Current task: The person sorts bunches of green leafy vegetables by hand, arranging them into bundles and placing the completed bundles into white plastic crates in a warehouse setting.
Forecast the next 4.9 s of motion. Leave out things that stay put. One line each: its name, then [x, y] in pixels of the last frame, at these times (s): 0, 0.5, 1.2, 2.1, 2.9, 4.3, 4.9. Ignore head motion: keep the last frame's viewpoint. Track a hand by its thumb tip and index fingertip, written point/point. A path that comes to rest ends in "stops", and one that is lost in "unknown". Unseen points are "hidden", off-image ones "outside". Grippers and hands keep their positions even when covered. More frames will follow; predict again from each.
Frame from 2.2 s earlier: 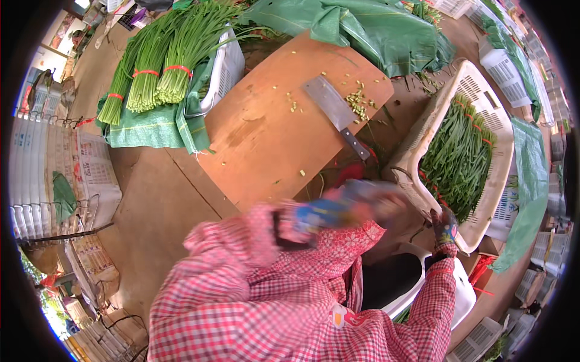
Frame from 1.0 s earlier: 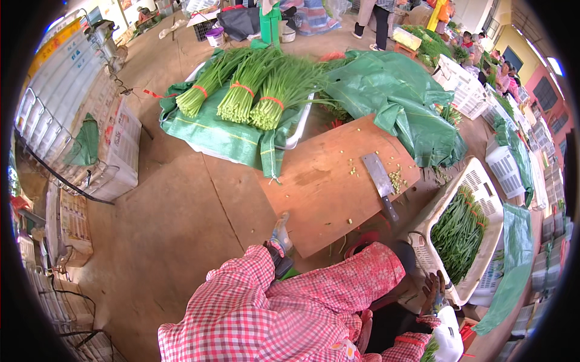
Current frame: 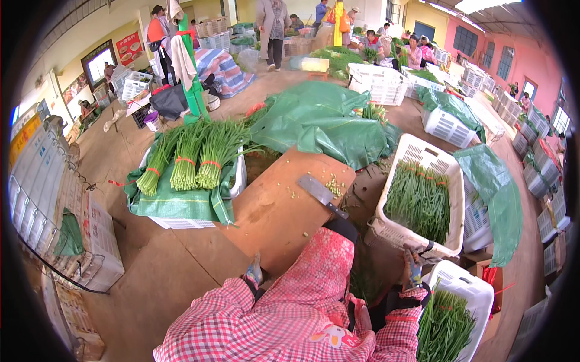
cream plastic crate of chive bundles: [420, 199] [428, 202] [434, 205] [432, 210] [428, 213] [424, 211] [422, 206]
chive bundle with red band: hidden hidden [452, 211] [456, 206] [453, 206] [449, 202] [445, 197]
left hand: [255, 251]/[266, 252] [262, 248]/[270, 249] [393, 230]/[384, 234] [396, 181]/[389, 184] [399, 172]/[397, 175] [393, 173]/[392, 176] [387, 177]/[386, 180]
right hand: [407, 249]/[406, 243] [432, 251]/[436, 243] [420, 250]/[424, 253] [408, 242]/[411, 247] [408, 244]/[412, 250] [384, 238]/[393, 232] [395, 253]/[400, 246]

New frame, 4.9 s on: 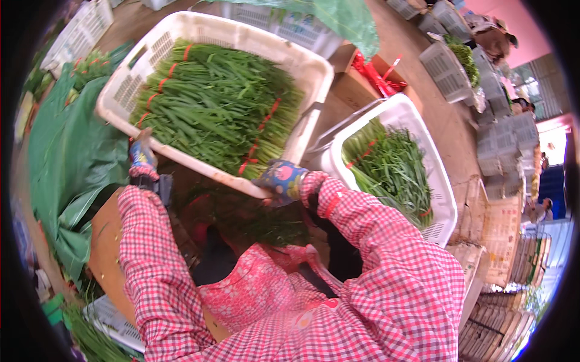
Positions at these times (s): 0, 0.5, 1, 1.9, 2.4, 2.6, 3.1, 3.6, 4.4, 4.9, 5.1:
cream plastic crate of chive bundles: [216, 104] [215, 101] [219, 100] [229, 72] [220, 70] [212, 71] [218, 73] [205, 92] [204, 104] [219, 127] [219, 127]
chive bundle with red band: [234, 63] [236, 64] [236, 64] [224, 40] [217, 41] [210, 43] [216, 39] [200, 58] [196, 68] [200, 73] [200, 73]
left hand: [145, 129]/[148, 128] [173, 169]/[181, 135] [171, 154]/[173, 141] [180, 113]/[179, 100] [178, 117]/[174, 105] [174, 118]/[170, 110] [185, 112]/[184, 108] [201, 148]/[197, 144] [331, 186]/[318, 154] outside/[251, 357] outside/[292, 361]
right hand: [267, 200]/[259, 183] [243, 187]/[243, 171] [246, 186]/[243, 166] [295, 115]/[296, 98] [312, 167]/[313, 165] [307, 170]/[309, 164] [229, 116]/[241, 106] [248, 139]/[254, 126] [259, 126]/[253, 119] [270, 237]/[276, 226] [286, 271]/[290, 261]

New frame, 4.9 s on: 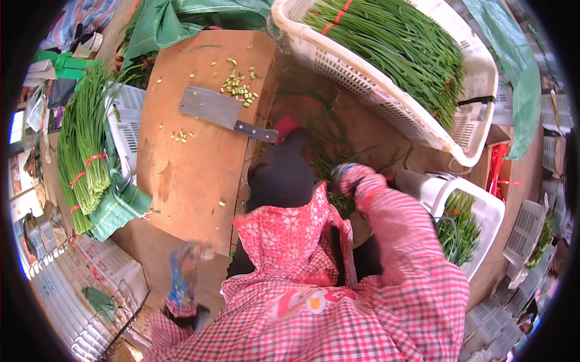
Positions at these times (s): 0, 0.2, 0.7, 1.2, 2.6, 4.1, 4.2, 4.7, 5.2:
chive bundle with red band: [408, 20] [408, 20] [408, 20] [408, 20] [408, 20] [399, 18] [399, 15] [397, 15] [400, 5]
left hand: [190, 258]/[202, 250] [210, 284]/[217, 282] [236, 256]/[240, 259] [232, 250]/[236, 252] [356, 77]/[380, 82] [348, 70]/[369, 67] [350, 73]/[368, 70] [360, 72]/[379, 72] [348, 69]/[372, 76]
right hand: [326, 182]/[338, 179] [303, 218]/[314, 214] [291, 209]/[301, 207] [312, 198]/[322, 196] [314, 20]/[316, 14] [368, 1]/outside [369, 2]/outside [372, 5]/outside [382, 3]/outside

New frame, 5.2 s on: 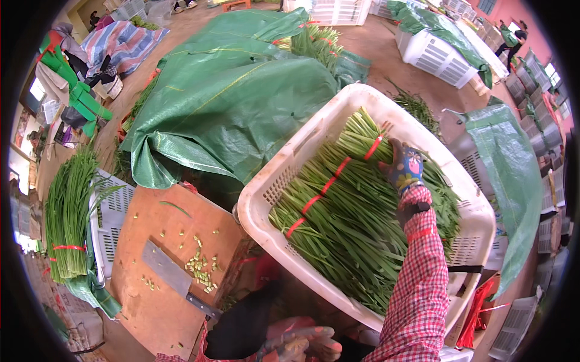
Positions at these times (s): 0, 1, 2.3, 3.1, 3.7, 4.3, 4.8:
chive bundle with red band: [403, 167] outside outside outside outside outside outside
left hand: [289, 333]/[325, 318] outside outside [214, 359]/outside [212, 332]/[245, 352] [204, 361]/outside outside
right hand: [384, 164]/[394, 141] outside unknown

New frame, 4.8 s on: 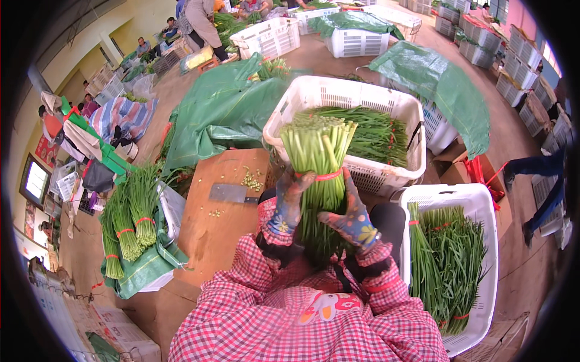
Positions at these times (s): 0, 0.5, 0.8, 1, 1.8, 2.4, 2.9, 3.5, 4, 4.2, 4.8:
chive bundle with red band: [320, 186] [346, 190] [339, 197] [328, 189] [320, 194] [321, 200] [291, 154] [301, 159] [305, 161] [310, 157] [328, 177]
single loose chive leaf: hidden hidden hidden hidden hidden [418, 112] [365, 261] hidden hidden hidden hidden
left hand: [308, 175]/[311, 158] [312, 194]/[310, 148] [324, 203]/[342, 172] [318, 193]/[323, 163] [321, 192]/[307, 161] [309, 190]/[307, 166] [233, 145]/[248, 133] [235, 152]/[247, 141] [237, 157]/[246, 143] [234, 163]/[250, 149] [258, 229]/[278, 226]
right hand: [320, 213]/[343, 168] [362, 199]/[355, 172] [358, 210]/[347, 174] [344, 200]/[341, 166] [336, 166]/[337, 158] [454, 110]/[448, 91] [430, 250]/[413, 237] [338, 192]/[347, 174] [318, 247]/[306, 236] [312, 245]/[306, 221] [316, 199]/[305, 192]

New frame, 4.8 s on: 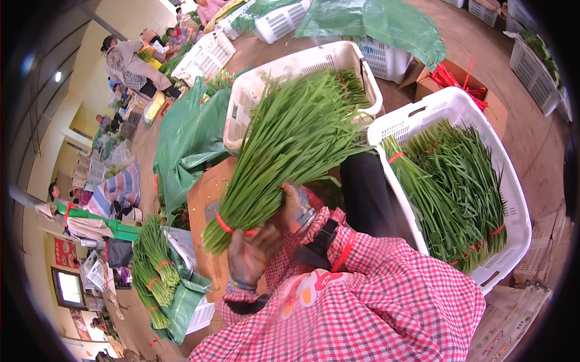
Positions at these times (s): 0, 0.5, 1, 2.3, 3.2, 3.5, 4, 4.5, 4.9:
chive bundle with red band: [279, 156] [282, 157] [281, 168] [275, 177] [313, 193] [321, 191] [307, 189] [294, 179] [286, 185]
left hand: [235, 229]/[255, 219] [267, 190]/[239, 158] [253, 175]/[250, 162] [246, 193]/[242, 178] [298, 253]/[303, 221] [283, 212]/[269, 170] [272, 183]/[277, 169] [273, 189]/[266, 173] [257, 188]/[257, 174]
right hand: [281, 180]/[270, 178] [284, 196]/[278, 192] [291, 198]/[287, 194] [299, 187]/[291, 181] [323, 193]/[299, 193] [311, 199]/[294, 212] [324, 205]/[309, 207] [296, 200]/[287, 196] [299, 204]/[289, 202]

